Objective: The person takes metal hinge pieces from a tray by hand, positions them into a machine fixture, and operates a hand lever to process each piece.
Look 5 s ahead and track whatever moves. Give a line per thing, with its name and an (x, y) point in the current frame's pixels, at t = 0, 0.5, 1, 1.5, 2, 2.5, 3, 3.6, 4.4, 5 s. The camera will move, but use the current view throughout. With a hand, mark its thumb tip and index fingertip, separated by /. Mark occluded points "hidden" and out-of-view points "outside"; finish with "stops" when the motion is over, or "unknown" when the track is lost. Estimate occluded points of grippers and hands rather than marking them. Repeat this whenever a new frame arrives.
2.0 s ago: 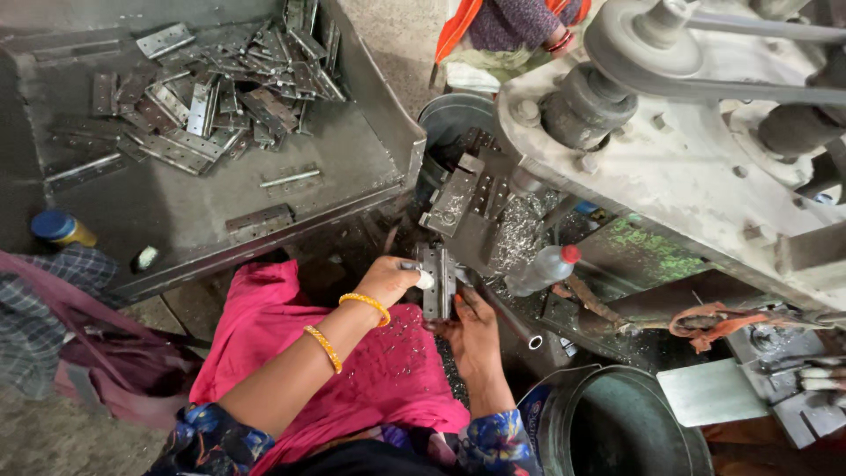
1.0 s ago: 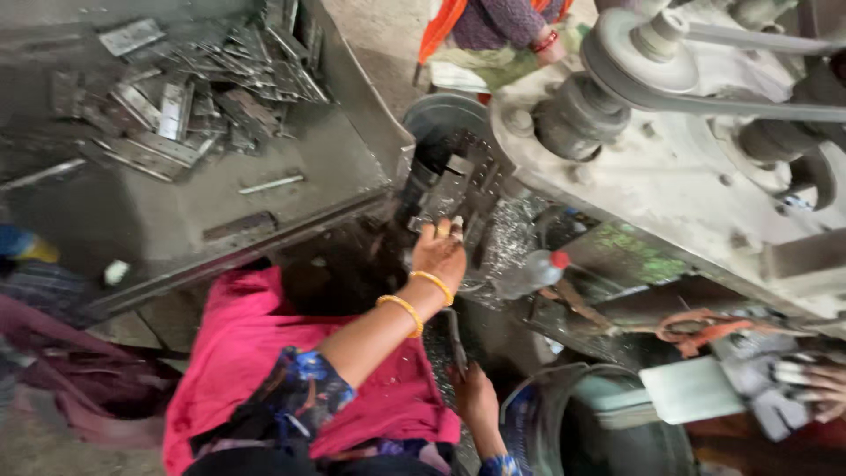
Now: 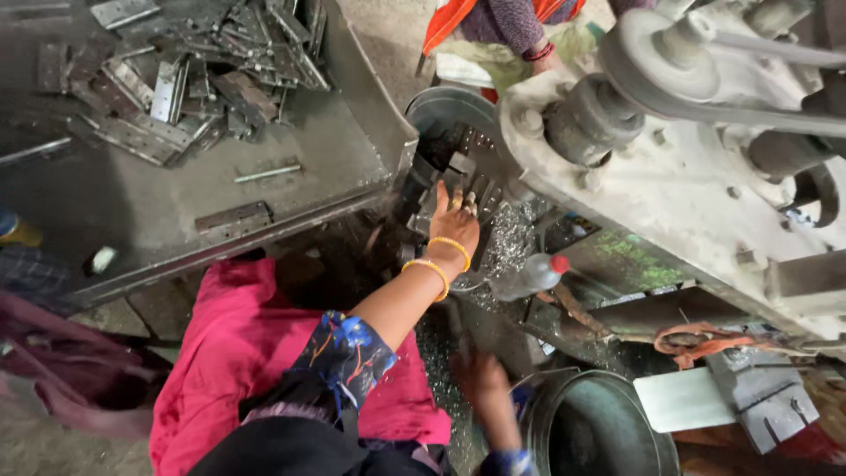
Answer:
steel hinge: (473, 201) (461, 266) (470, 239) (477, 235) (472, 221) (477, 207) (483, 197) hidden hidden hidden
steel hinge: (268, 172) (268, 172) (268, 172) (268, 172) (268, 172) (268, 172) (268, 172) (258, 181) (467, 244) (471, 224)
left hand: (466, 224)/(469, 202) (439, 278)/(450, 258) (449, 254)/(446, 245) (462, 255)/(464, 229) (458, 244)/(466, 218) (462, 229)/(462, 212) (472, 224)/(469, 210) (261, 175)/(260, 157) (461, 259)/(456, 246) (458, 254)/(456, 238)
right hand: (456, 366)/(467, 371) (456, 352)/(476, 345) (457, 351)/(477, 341) (466, 347)/(486, 341) (473, 357)/(488, 352) (458, 366)/(472, 367) (448, 372)/(464, 377) (460, 370)/(476, 361) (456, 353)/(472, 350) (457, 363)/(477, 352)

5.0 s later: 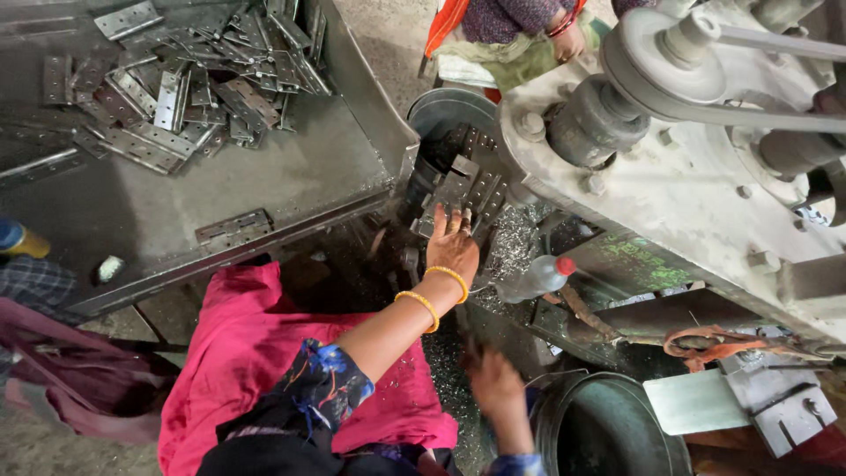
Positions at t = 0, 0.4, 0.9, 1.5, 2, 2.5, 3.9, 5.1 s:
steel hinge: (476, 222) (475, 222) (476, 217) (478, 221) (481, 202) (491, 199) (470, 246) (477, 211)
left hand: (464, 251)/(461, 236) (461, 252)/(465, 228) (462, 242)/(465, 219) (461, 238)/(468, 219) (472, 218)/(470, 203) (471, 220)/(474, 203) (460, 269)/(463, 239) (471, 233)/(481, 208)
right hand: (463, 361)/(483, 350) (476, 358)/(494, 350) (456, 361)/(470, 362) (466, 357)/(481, 358) (468, 357)/(476, 364) (463, 361)/(476, 369) (468, 344)/(493, 329) (465, 370)/(477, 367)

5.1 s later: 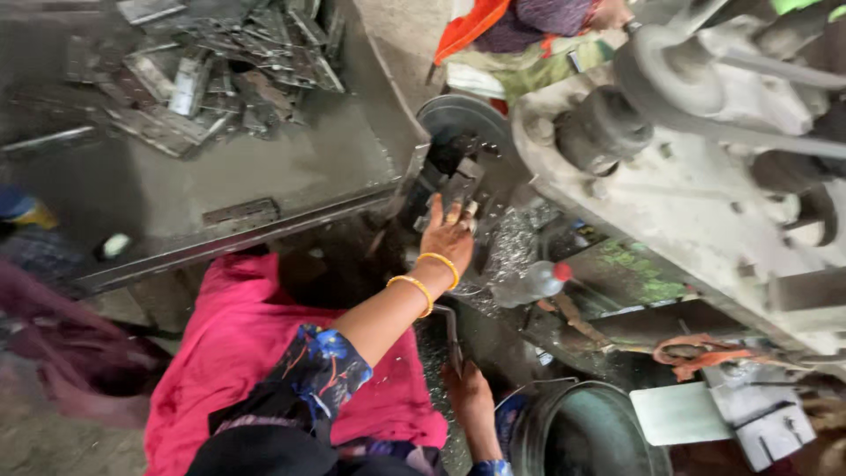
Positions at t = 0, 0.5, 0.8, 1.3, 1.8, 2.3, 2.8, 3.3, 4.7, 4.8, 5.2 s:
bent metal hand lever: (453, 344) (458, 344) (461, 347) (464, 347) (458, 342) (458, 336) (463, 324) (463, 331) (456, 335) (452, 336) (448, 350)
steel hinge: (241, 214) (241, 214) (224, 220) (259, 202) (244, 208) (352, 182) (467, 242) (475, 227) (476, 225) (483, 218) (488, 212)
left hand: (470, 237)/(480, 214) (454, 220)/(462, 203) (236, 225)/(228, 204) (253, 209)/(241, 186) (226, 205)/(216, 180) (345, 203)/(353, 185) (458, 260)/(458, 230) (459, 242)/(465, 221) (459, 234)/(469, 210) (461, 238)/(467, 220) (468, 225)/(476, 202)
right hand: (457, 372)/(468, 370) (451, 374)/(463, 366) (451, 370)/(472, 362) (457, 368)/(473, 358) (456, 371)/(472, 365) (451, 360)/(473, 351) (459, 346)/(483, 339) (465, 356)/(480, 358) (457, 353)/(472, 355) (450, 362)/(464, 368) (447, 372)/(458, 377)

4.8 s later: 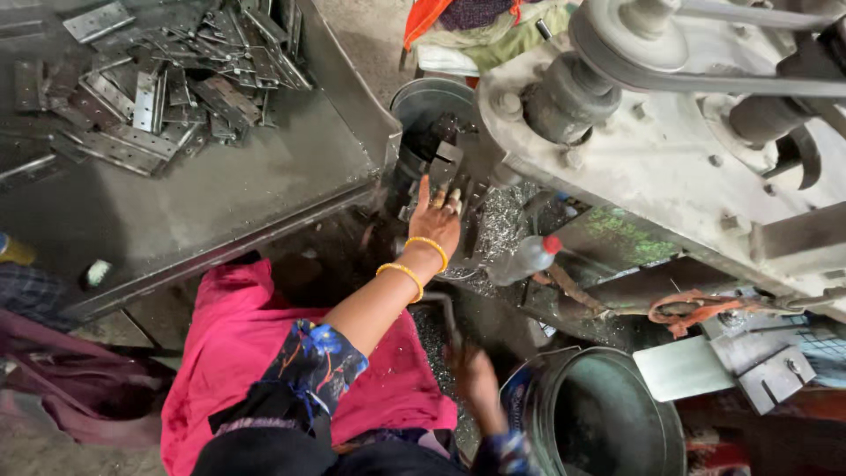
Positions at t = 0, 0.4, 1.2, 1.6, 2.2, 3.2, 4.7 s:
steel hinge: (464, 202) (469, 197) (461, 221) (459, 235) (464, 218) (465, 203) hidden
steel hinge: (24, 169) (24, 169) (24, 169) (24, 169) (24, 169) (24, 169) (28, 198)
left hand: (447, 225)/(452, 206) (453, 212)/(459, 188) (480, 238)/(473, 242) (444, 248)/(450, 224) (447, 245)/(448, 228) (448, 230)/(457, 207) (120, 165)/(74, 154)
right hand: (449, 350)/(464, 354) (447, 359)/(459, 364) (454, 335)/(468, 337) (456, 339)/(477, 333) (451, 355)/(469, 346) (458, 355)/(474, 350) (467, 323)/(485, 312)

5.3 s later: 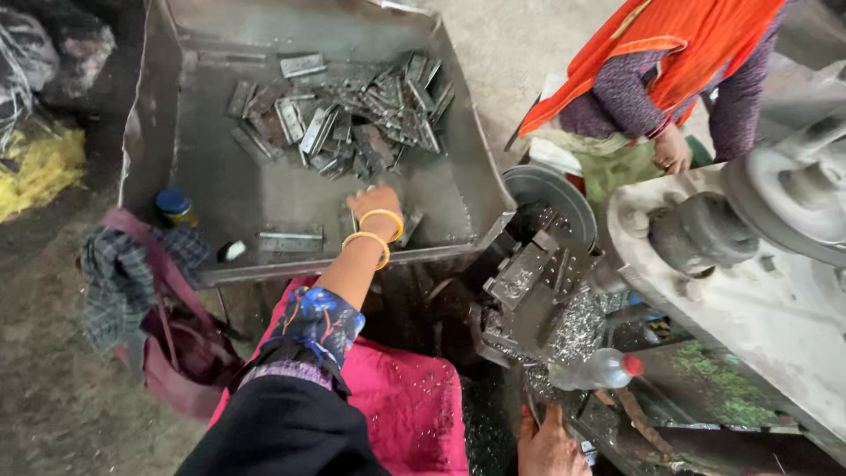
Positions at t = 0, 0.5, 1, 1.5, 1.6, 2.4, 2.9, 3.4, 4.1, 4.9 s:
bent metal hand lever: (529, 394) (531, 402) (569, 413) (569, 413) (569, 413) (507, 399) (510, 398) (512, 399) (523, 385) (517, 393)
steel hinge: (386, 186) (409, 169) (492, 345) (480, 341) (496, 331) (549, 295) (555, 287) (552, 281) (522, 329) (542, 300)
left hand: (388, 203)/(381, 195) (396, 183)/(404, 158) (475, 356)/(487, 308) (484, 342)/(484, 320) (485, 317)/(491, 305) (529, 306)/(531, 293) (535, 297)/(540, 279) (533, 293)/(541, 275) (500, 338)/(511, 320) (530, 312)/(530, 300)
right hand: (527, 414)/(553, 407) (520, 412)/(552, 397) (483, 403)/(498, 369) (486, 369)/(480, 357) (509, 353)/(496, 342) (495, 428)/(507, 437) (496, 424)/(508, 434) (506, 423)/(521, 431) (499, 396)/(521, 404) (506, 413)/(528, 409)

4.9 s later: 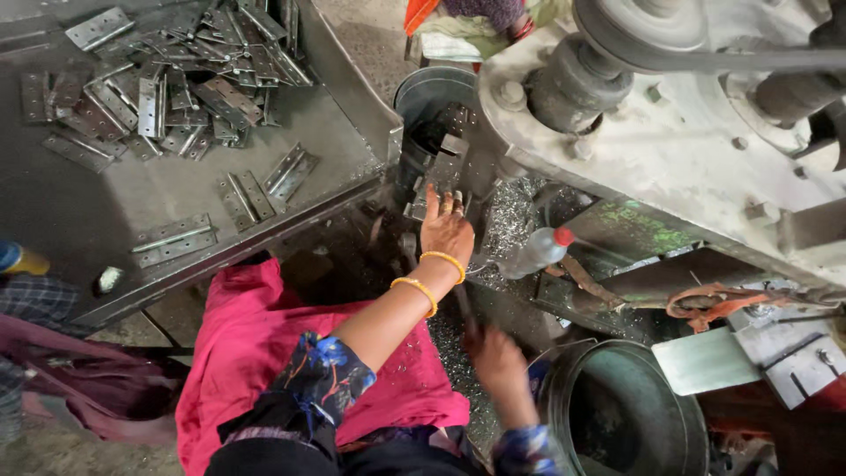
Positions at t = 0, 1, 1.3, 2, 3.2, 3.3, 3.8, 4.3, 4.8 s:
steel hinge: (290, 173) (290, 173) (290, 173) (288, 170) (466, 211) (470, 206) (473, 189) stops
steel hinge: (468, 212) (471, 189) (479, 178) hidden hidden hidden hidden hidden hidden
left hand: (458, 229)/(456, 216) (458, 206)/(458, 189) (465, 207)/(468, 182) (346, 174)/(347, 162) (456, 234)/(453, 230) (457, 229)/(454, 224) (460, 213)/(459, 191) (465, 212)/(471, 188) (459, 206)/(466, 180)
right hand: (466, 332)/(485, 320) (460, 337)/(475, 338) (462, 341)/(476, 347) (471, 345)/(489, 347) (468, 333)/(487, 323) (465, 335)/(483, 325) (467, 339)/(482, 339) (465, 341)/(480, 345) (465, 341)/(482, 334)

